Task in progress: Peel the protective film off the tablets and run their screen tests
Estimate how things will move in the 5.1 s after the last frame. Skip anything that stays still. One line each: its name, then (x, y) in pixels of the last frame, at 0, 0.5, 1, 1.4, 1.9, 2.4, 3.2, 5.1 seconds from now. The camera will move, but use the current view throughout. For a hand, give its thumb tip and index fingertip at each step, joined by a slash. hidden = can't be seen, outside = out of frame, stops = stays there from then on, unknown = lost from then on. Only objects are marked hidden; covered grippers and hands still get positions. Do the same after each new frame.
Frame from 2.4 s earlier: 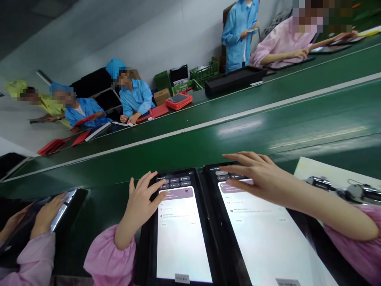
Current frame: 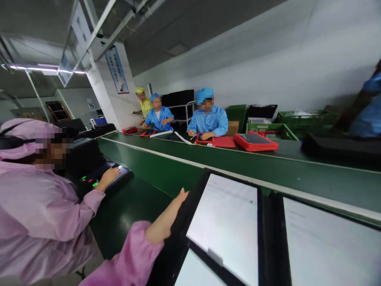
black tray with two tablets: (269, 238) (261, 213) outside stops
black tray with two tablets: (196, 272) (196, 272) outside outside outside outside outside outside
left hand: (184, 188)/(200, 196) (213, 182)/(216, 186) (202, 206)/(208, 223) (206, 207)/(205, 218) unknown

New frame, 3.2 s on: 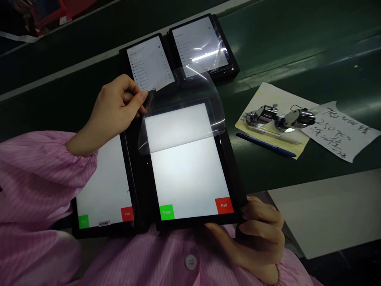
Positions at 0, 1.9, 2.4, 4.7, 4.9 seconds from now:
black tray with two tablets: (143, 171) (139, 173) (139, 173) (139, 173) (154, 173)
clear protective film: (182, 111) (191, 225) (196, 245) (177, 167) (177, 167)
clear protective film: (104, 187) (104, 187) (104, 187) (106, 178) (88, 169)
left hand: (147, 94)/(141, 99) (103, 122)/(108, 122) (110, 118)/(110, 121) (50, 156)/(44, 144) (76, 141)/(81, 134)
right hand: (212, 215)/(240, 232) (252, 281)/(220, 258) (247, 272)/(225, 257) (112, 217)/(120, 221) (96, 151)/(96, 157)

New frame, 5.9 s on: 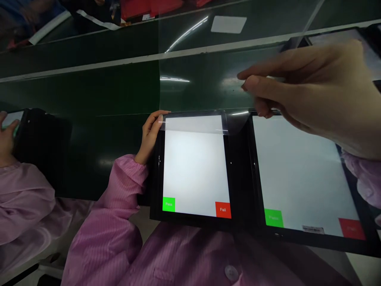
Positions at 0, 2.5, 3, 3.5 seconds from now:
black tray with two tablets: (241, 171) (236, 171) (231, 174) (218, 176)
clear protective film: (211, 71) (193, 170) stops
left hand: (163, 115)/(168, 114) (160, 200)/(142, 165) (165, 181)/(148, 148) (143, 120)/(148, 114)

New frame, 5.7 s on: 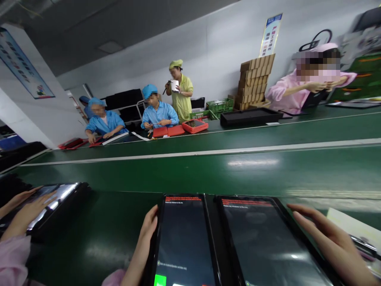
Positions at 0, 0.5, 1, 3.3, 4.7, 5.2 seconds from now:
black tray with two tablets: (219, 250) (222, 260) (223, 259) (224, 263) (216, 205) (202, 169)
left hand: (156, 213)/(158, 205) (155, 265)/(150, 234) (154, 264)/(147, 228) (182, 205)/(180, 189) (156, 207)/(158, 203) (171, 164)/(173, 165)

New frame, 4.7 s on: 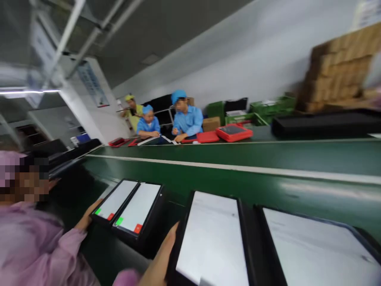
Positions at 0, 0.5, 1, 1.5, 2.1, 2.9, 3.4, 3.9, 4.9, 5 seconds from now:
black tray with two tablets: (259, 254) (237, 191) (257, 198) stops
black tray with two tablets: hidden (210, 224) outside outside outside outside outside outside outside outside
clear protective film: hidden hidden outside outside outside outside outside (352, 285) hidden hidden
left hand: (176, 227)/(179, 221) (196, 178)/(199, 177) (191, 204)/(199, 214) (195, 205)/(198, 214) (204, 218)/(203, 218) outside (273, 243)/(263, 240) (276, 241)/(265, 236) unknown

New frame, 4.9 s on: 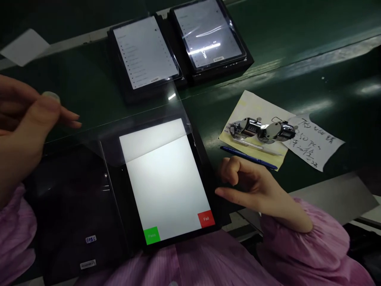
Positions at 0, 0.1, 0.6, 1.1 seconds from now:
right hand: (215, 187)/(237, 185) (218, 175)/(240, 176) (173, 154)/(193, 137) (197, 126)/(210, 122)

